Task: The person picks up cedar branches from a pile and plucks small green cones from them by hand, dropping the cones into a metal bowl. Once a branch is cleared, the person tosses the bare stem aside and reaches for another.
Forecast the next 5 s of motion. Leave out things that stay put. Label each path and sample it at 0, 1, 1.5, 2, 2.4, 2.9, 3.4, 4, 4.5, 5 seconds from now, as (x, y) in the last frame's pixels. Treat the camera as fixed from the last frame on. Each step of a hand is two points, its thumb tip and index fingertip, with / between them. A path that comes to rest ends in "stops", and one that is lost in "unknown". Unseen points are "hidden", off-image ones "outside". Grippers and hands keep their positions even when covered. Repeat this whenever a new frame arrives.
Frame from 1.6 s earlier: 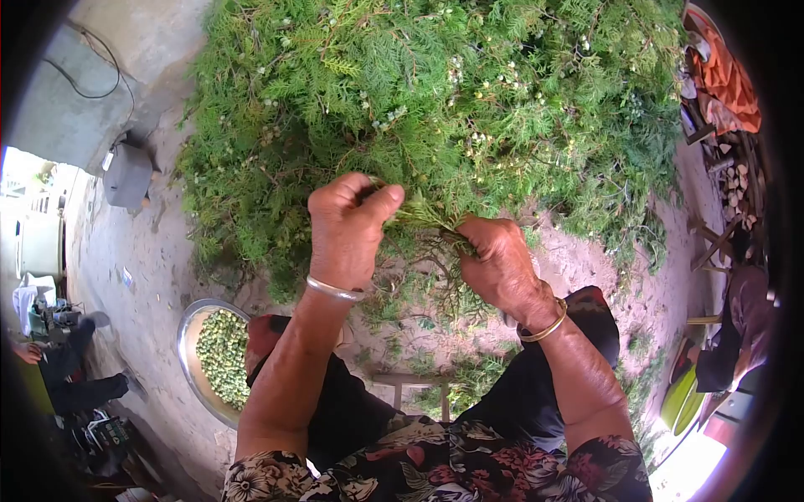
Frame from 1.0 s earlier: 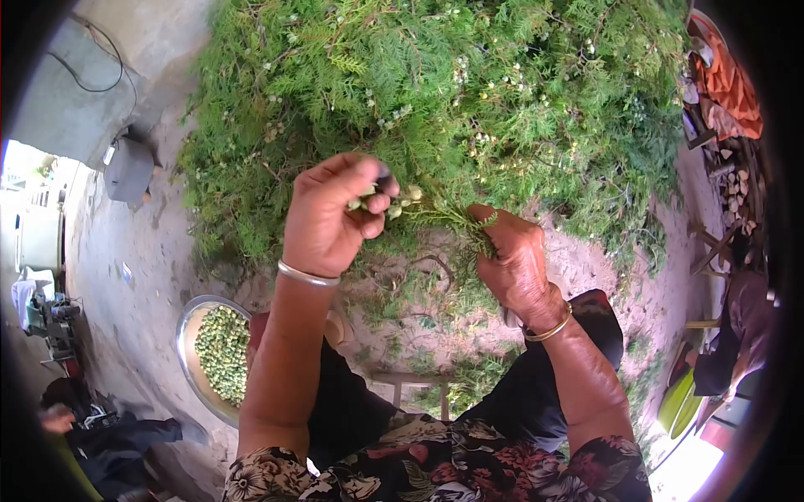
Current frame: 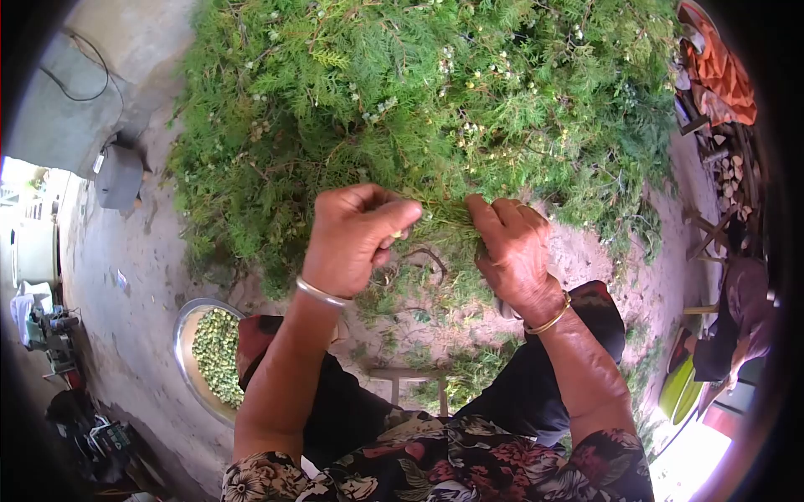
small cedar sprig: (447, 220) (454, 211) (458, 193) (444, 203) (441, 211) (428, 226) (438, 217) (436, 241) (444, 235) (525, 174)
handful of green cones: (394, 233) (357, 217) (365, 213) (361, 213) (310, 201) (352, 204) (339, 208) (368, 242) (321, 218) (281, 197)
left hand: (414, 206)/(404, 217) (356, 190)/(368, 189) (366, 171)/(378, 184) (367, 181)/(372, 180) (290, 161)/(316, 167) (379, 198)/(366, 194) (325, 166)/(349, 181) (385, 208)/(392, 204) (346, 190)/(341, 181) (265, 172)/(285, 171)
right hand: (485, 240)/(474, 200) (498, 237)/(478, 198) (483, 206)/(472, 208) (464, 213)/(462, 217) (457, 226)/(456, 231) (444, 236)/(442, 235) (454, 234)/(454, 235) (447, 255)/(452, 242) (464, 239)/(463, 230) (544, 174)/(525, 163)

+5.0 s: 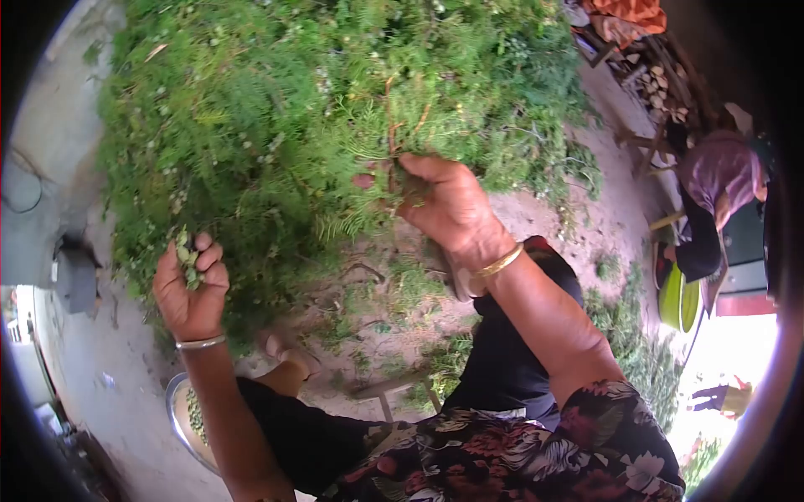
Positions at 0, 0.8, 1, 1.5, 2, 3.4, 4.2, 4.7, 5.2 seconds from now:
handful of green cones: (188, 260) (176, 433) hidden hidden hidden hidden hidden hidden hidden
large forked cedar branch: hidden hidden hidden hidden (262, 179) (196, 204) (371, 192) (327, 187) (333, 220)
left hand: (169, 242)/(184, 236) (165, 424)/(166, 421) (187, 445)/(193, 445) (186, 425)/(176, 427) (250, 186)/(246, 172) (216, 231)/(181, 216) (312, 250)/(280, 189) (341, 261)/(302, 222) (293, 276)/(279, 280)
right hand: (405, 156)/(385, 152) (406, 299)/(399, 265) (413, 302)/(398, 270) (415, 288)/(411, 267) (402, 278)/(398, 265) (311, 248)/(313, 221) (393, 172)/(358, 158) (434, 100)/(381, 108) (410, 120)/(357, 151)

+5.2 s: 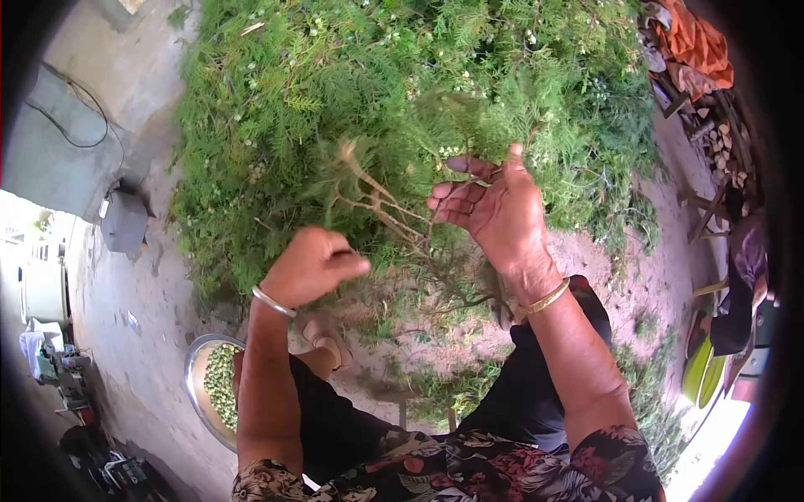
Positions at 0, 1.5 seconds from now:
large forked cedar branch: (415, 226) (351, 260)
left hand: (363, 269)/(347, 270) (230, 208)/(241, 205)
right hand: (501, 148)/(448, 166) (353, 310)/(349, 297)

